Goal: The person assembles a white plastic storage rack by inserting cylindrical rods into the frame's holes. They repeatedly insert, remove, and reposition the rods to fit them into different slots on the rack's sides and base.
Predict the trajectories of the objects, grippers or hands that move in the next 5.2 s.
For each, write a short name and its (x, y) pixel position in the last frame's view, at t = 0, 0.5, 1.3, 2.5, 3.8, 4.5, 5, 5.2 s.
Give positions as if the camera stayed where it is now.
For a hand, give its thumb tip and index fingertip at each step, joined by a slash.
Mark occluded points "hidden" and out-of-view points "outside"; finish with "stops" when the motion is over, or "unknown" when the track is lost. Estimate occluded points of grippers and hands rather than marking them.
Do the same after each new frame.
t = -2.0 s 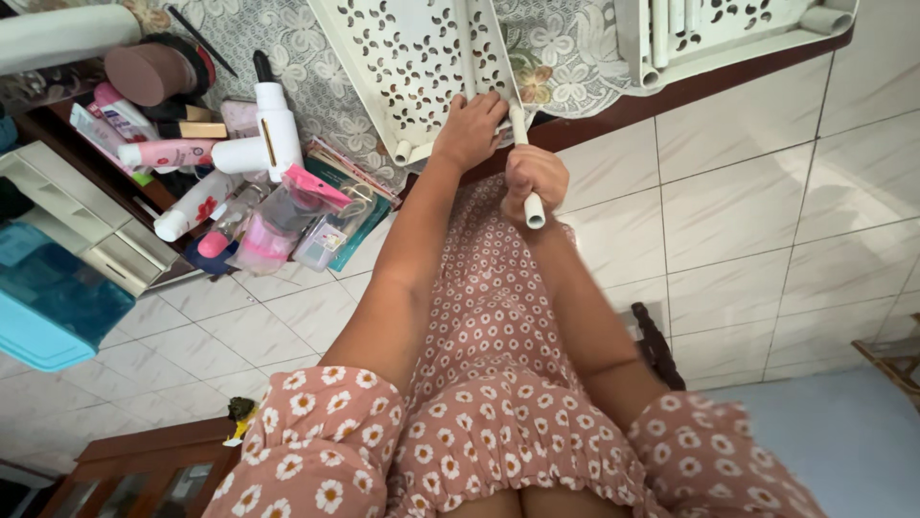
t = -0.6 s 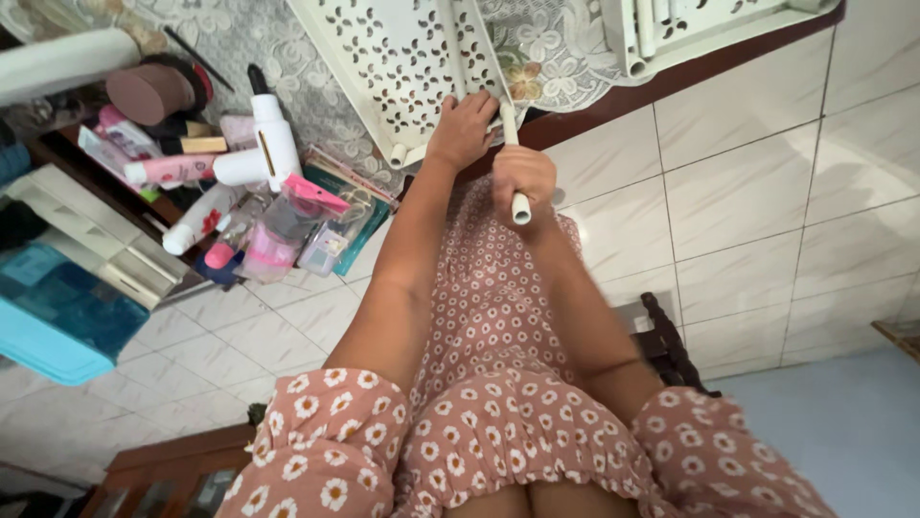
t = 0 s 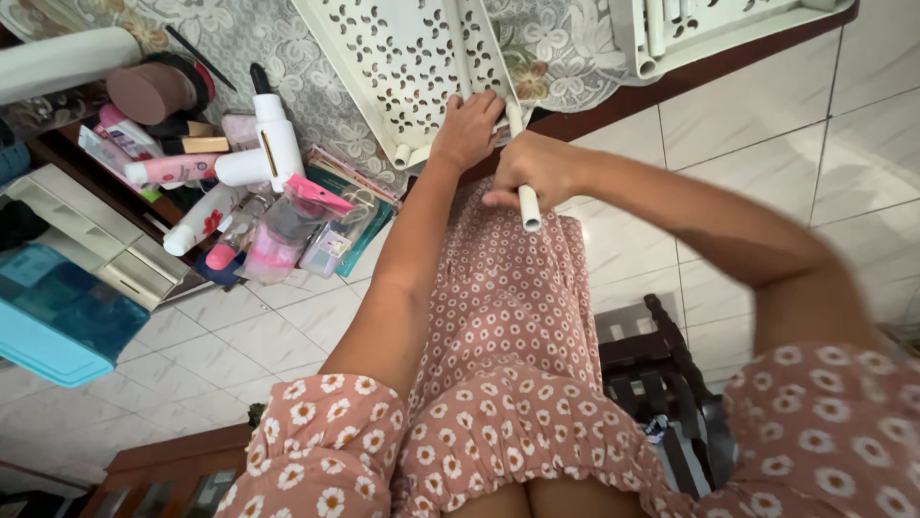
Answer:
right hand: (489, 207)/(526, 197) (509, 155)/(506, 177) (511, 213)/(529, 195) (536, 226)/(513, 211) (500, 160)/(501, 183) (496, 235)/(522, 212) (492, 160)/(500, 178) (502, 151)/(501, 171)

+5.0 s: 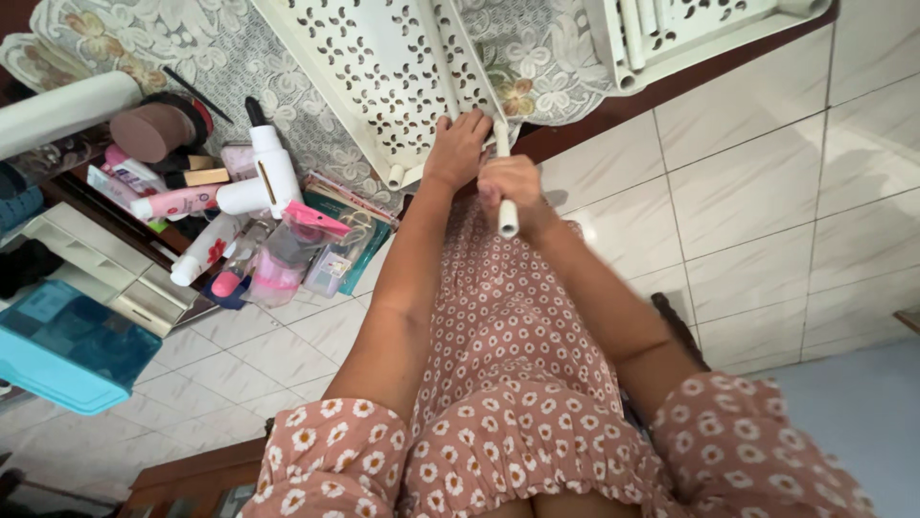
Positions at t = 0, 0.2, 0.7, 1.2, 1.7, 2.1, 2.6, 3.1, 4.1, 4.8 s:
white plastic rod: (505, 177) (503, 177) (502, 178) (506, 176) (513, 176) (522, 152) (499, 151) stops
white plastic rod: (438, 55) (438, 55) (438, 55) (438, 55) (438, 55) (438, 55) (393, 101) (427, 139) (384, 205) (367, 215)
left hand: (487, 151)/(488, 122) (488, 147)/(488, 120) (491, 145)/(486, 120) (483, 143)/(490, 117) (498, 139)/(492, 117) (502, 126)/(489, 107) (437, 182)/(431, 177) (381, 199)/(386, 192) (425, 156)/(408, 136) (420, 151)/(391, 130)
right hand: (480, 178)/(490, 195) (489, 169)/(490, 187) (489, 231)/(509, 218) (477, 171)/(490, 185) (501, 147)/(494, 163) (532, 163)/(550, 145) (459, 177)/(443, 133) (433, 148)/(434, 147) (385, 199)/(388, 203) (362, 224)/(357, 204)

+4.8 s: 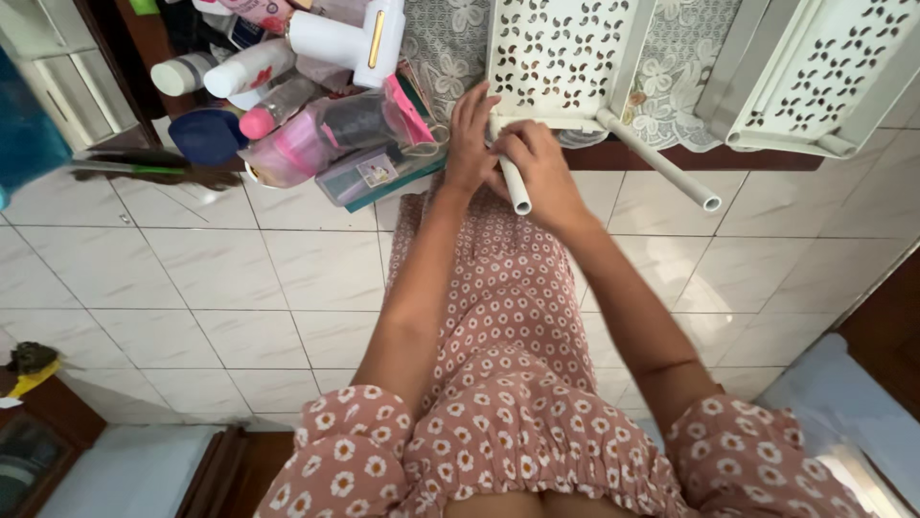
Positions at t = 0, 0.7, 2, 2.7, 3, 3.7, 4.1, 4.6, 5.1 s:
white plastic rod: (509, 168) (506, 176) (512, 170) (516, 164) (521, 160) (520, 160) (535, 159) (533, 161) (514, 157)
left hand: (511, 132)/(497, 98) (477, 133)/(505, 85) (478, 44)/(469, 6) (480, 48)/outside (481, 47)/outside (479, 45)/outside (480, 45)/outside (489, 57)/(478, 0) (483, 55)/(475, 7)
right hand: (485, 173)/(493, 152) (473, 179)/(488, 185) (469, 187)/(485, 204) (468, 243)/(491, 237) (476, 205)/(494, 216) (470, 268)/(503, 241) (509, 220)/(505, 228) (507, 240)/(504, 223) (517, 177)/(498, 201)

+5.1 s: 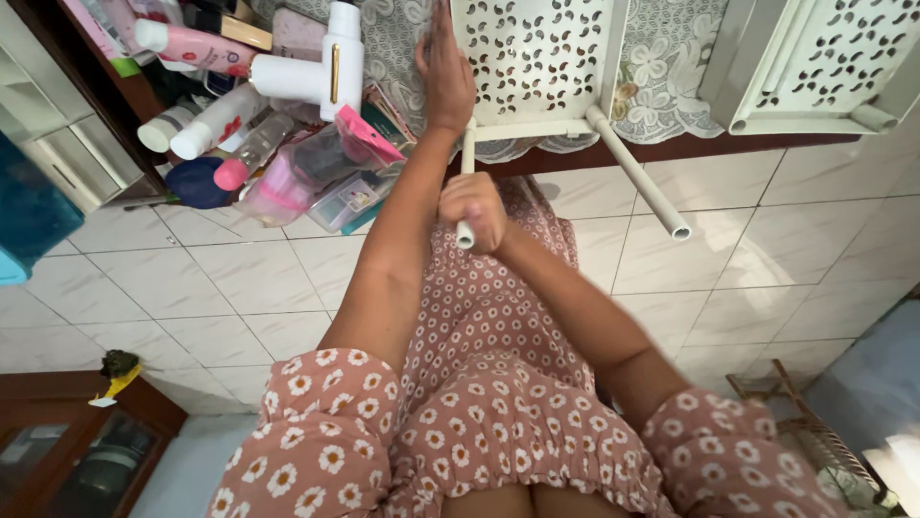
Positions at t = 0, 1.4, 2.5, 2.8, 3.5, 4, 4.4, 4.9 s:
right hand: (473, 204)/(469, 222) (451, 179)/(455, 196) (450, 189)/(459, 204) (432, 202)/(454, 206) (438, 211)/(457, 218) (456, 266)/(462, 242) (433, 237)/(467, 231) (434, 215)/(454, 217)

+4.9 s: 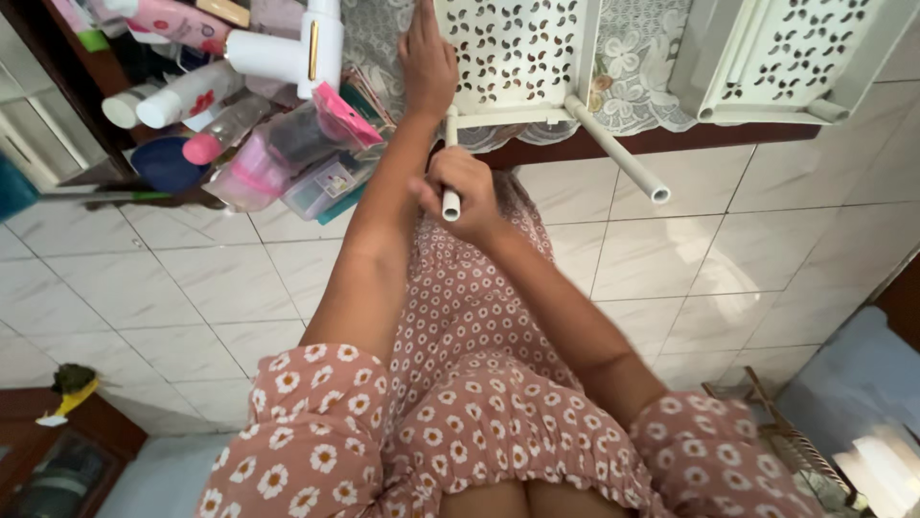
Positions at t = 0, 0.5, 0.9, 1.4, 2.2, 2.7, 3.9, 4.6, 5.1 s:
white plastic rod: (451, 163) (434, 163) (454, 143) (450, 120) (423, 105) stops
white perforated plastic tray: (793, 50) (793, 50) (793, 50) (793, 50) (793, 50) (793, 50) outside outside outside
left hand: (446, 39)/outside (446, 90)/(431, 75) (464, 73)/(449, 78) (464, 67)/(450, 64) (404, 87)/(411, 81) (689, 10)/outside (645, 30)/outside outside outside
right hand: (415, 185)/(435, 188) (455, 247)/(417, 218) (475, 146)/(469, 125) (475, 149)/(477, 142) (548, 140)/(560, 116) (749, 86)/(745, 68) (787, 12)/(786, 10) outside outside

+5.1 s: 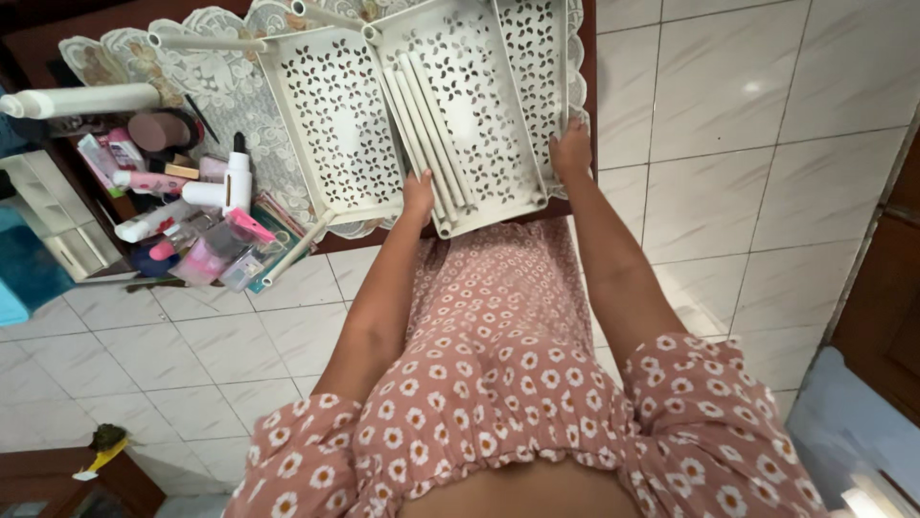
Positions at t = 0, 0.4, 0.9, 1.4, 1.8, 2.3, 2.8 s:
white perforated plastic tray: (457, 115) (456, 122) (445, 120) (466, 138) (475, 134) stops
white perforated plastic tray: (538, 86) (542, 88) (617, 106) (604, 133) (566, 147) (595, 135) (481, 132)
left hand: (429, 166)/(426, 162) (422, 174)/(419, 167) (417, 169)/(413, 164) (438, 169)/(430, 169) (461, 173)/(454, 169) (466, 148)/(466, 140) (420, 184)/(403, 150)
right hand: (552, 136)/(570, 118) (572, 132)/(576, 124) (649, 168)/(661, 158) (657, 191)/(660, 188) (636, 205)/(637, 203) (650, 204)/(652, 205) (564, 183)/(571, 173)

